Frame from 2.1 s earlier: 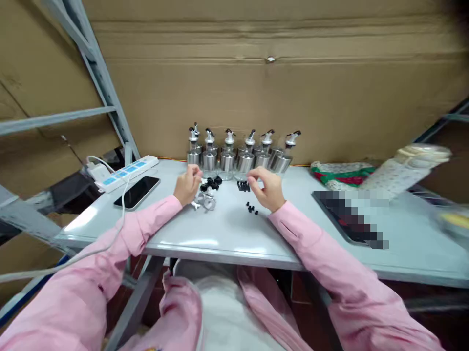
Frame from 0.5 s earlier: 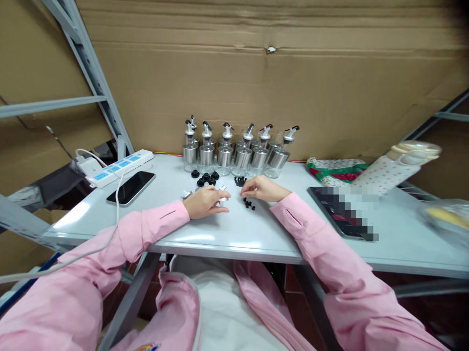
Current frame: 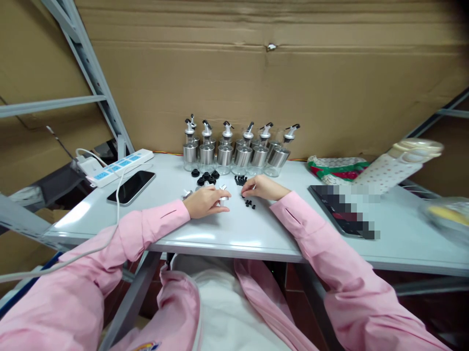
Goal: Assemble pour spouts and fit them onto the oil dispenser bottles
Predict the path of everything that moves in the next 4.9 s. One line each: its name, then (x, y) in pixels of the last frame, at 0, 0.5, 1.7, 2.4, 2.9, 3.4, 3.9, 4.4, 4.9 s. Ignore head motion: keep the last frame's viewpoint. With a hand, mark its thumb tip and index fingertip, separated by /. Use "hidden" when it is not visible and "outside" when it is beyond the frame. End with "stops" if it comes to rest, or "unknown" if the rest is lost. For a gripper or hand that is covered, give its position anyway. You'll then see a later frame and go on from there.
silver spout body: (222, 200) (222, 199) (225, 197) (225, 200) (226, 204) (226, 205) (228, 197) (232, 183) (231, 181)
tiny black plug: (244, 198) (243, 196) (231, 186) (230, 191) (230, 193) (231, 196) hidden hidden hidden
left hand: (228, 211)/(228, 197) (228, 211)/(228, 198) (228, 211)/(228, 199) (228, 214)/(229, 201) (229, 218)/(229, 205) (228, 221)/(229, 207) (222, 212)/(226, 191) (195, 172)/(195, 164) (196, 172)/(197, 168)
right hand: (242, 195)/(242, 195) (242, 195)/(242, 196) (231, 186)/(231, 187) (230, 194)/(231, 189) (229, 194)/(233, 194) (233, 194)/(234, 196) (237, 190)/(228, 191) (241, 174)/(236, 179) (240, 175)/(237, 178)

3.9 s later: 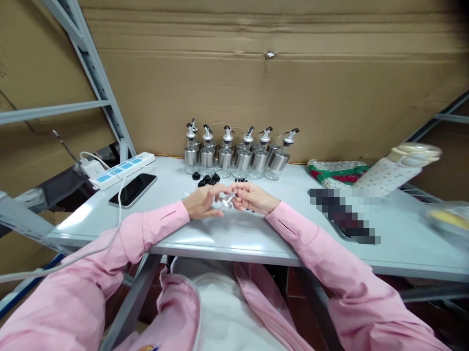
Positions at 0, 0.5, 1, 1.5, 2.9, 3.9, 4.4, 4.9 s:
silver spout body: (229, 200) (232, 186) (231, 184) (233, 182) (229, 191) stops
black round stopper: (196, 175) (196, 175) (195, 173) (221, 185) (222, 190) (224, 194) stops
left hand: (222, 215)/(227, 194) (196, 175)/(196, 168) (197, 175)/(198, 171) (218, 193)/(219, 190) (217, 189)/(214, 192) (222, 200)/(219, 199) (224, 201)/(219, 200) (225, 195)/(220, 201)
right hand: (237, 193)/(229, 194) (242, 177)/(236, 182) (240, 178)/(238, 181) (239, 178)/(236, 178) (233, 195)/(234, 190) (231, 200)/(238, 193) (231, 201)/(236, 195) (231, 199)/(233, 192)

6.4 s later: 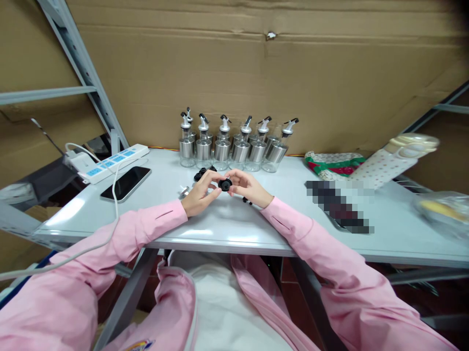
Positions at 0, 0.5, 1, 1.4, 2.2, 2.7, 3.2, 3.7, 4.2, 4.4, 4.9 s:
left hand: (220, 189)/(226, 181) (224, 192)/(223, 179) (221, 190)/(215, 188) (221, 189)/(219, 190) (219, 177)/(214, 192) (217, 179)/(221, 180) (221, 188)/(225, 178) stops

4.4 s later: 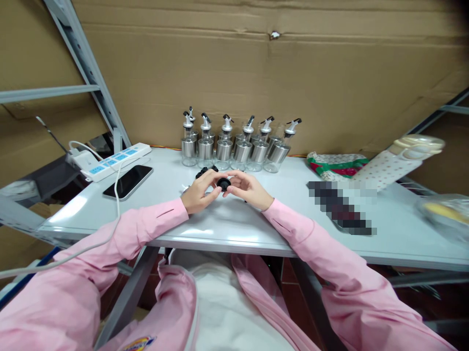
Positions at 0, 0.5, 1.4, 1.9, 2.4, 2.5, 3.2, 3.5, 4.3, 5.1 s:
black round stopper: (224, 183) (224, 184) (225, 185) (223, 187) (222, 194) (222, 194) (221, 196) (221, 188) (224, 185) (220, 187)
left hand: (220, 188)/(227, 179) (221, 189)/(228, 180) (222, 192)/(226, 179) (220, 193)/(225, 185) (219, 200)/(219, 193) (219, 201)/(217, 194) (217, 200)/(213, 197) (216, 193)/(216, 185) (224, 192)/(229, 180) (218, 193)/(225, 185)
right hand: (226, 190)/(222, 177) (226, 192)/(223, 178) (226, 193)/(223, 180) (228, 196)/(222, 182) (228, 200)/(224, 193) (228, 201)/(224, 194) (228, 202)/(224, 196) (225, 195)/(222, 185) (228, 193)/(231, 187) (239, 173)/(235, 174)

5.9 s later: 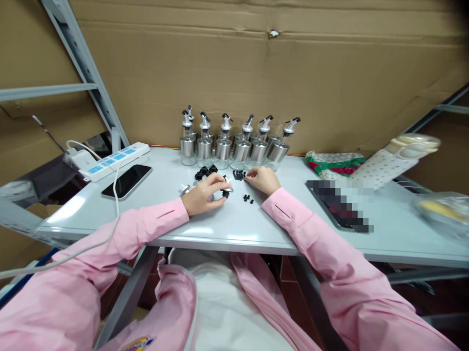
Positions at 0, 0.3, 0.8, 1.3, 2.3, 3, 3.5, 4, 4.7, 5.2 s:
silver spout body: (226, 186) (226, 185) (224, 188) (227, 185) (228, 183) (229, 189) (230, 201) (230, 203) (228, 190) (229, 189)
black round stopper: (225, 194) (223, 192) (220, 194) (223, 194) (224, 192) (227, 200) (228, 212) (227, 215) (227, 200) (228, 200)
black lever cap: (245, 175) (250, 176) (244, 171) (230, 171) (231, 174) (232, 181) (233, 191) (233, 194) (230, 181) (231, 178)
left hand: (224, 197)/(232, 190) (222, 195)/(231, 189) (217, 200)/(229, 193) (222, 198)/(234, 189) (223, 195)/(232, 187) (225, 203)/(231, 193) (226, 215)/(236, 205) (224, 219)/(233, 209) (226, 203)/(231, 192) (227, 202)/(231, 193)
right hand: (248, 178)/(247, 178) (252, 178)/(252, 178) (247, 174)/(249, 176) (235, 179)/(241, 178) (234, 182)/(241, 181) (237, 184)/(236, 184) (241, 195)/(227, 199) (240, 201)/(227, 203) (233, 184)/(223, 185) (234, 186)/(225, 188)

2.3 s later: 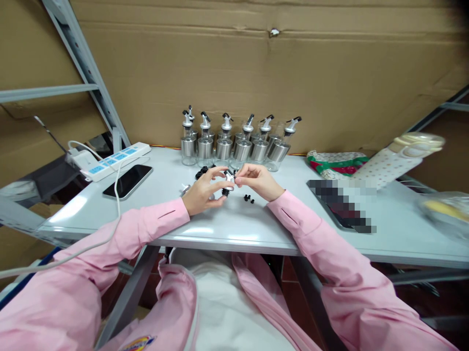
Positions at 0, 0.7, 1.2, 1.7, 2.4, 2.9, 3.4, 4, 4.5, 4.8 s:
silver spout body: (229, 183) (230, 189) (230, 200) (230, 203) (229, 190) stops
black round stopper: (225, 192) (227, 200) (229, 212) (228, 215) (228, 200) stops
black lever cap: (232, 174) (233, 181) (234, 191) (233, 194) (230, 181) (231, 178) (236, 179) (234, 184) (232, 182) (234, 179)
left hand: (224, 195)/(232, 187) (226, 203)/(232, 193) (226, 215)/(237, 205) (225, 219)/(234, 209) (227, 203)/(232, 192) (228, 202)/(232, 192) (228, 201)/(235, 193) (229, 205)/(236, 197) stops
right hand: (235, 181)/(241, 180) (238, 184)/(237, 184) (242, 195)/(228, 199) (241, 201)/(228, 203) (234, 184)/(224, 185) (235, 186)/(226, 188) (235, 178)/(229, 187) (233, 182)/(228, 193) (238, 189)/(226, 192) (237, 189)/(227, 192)

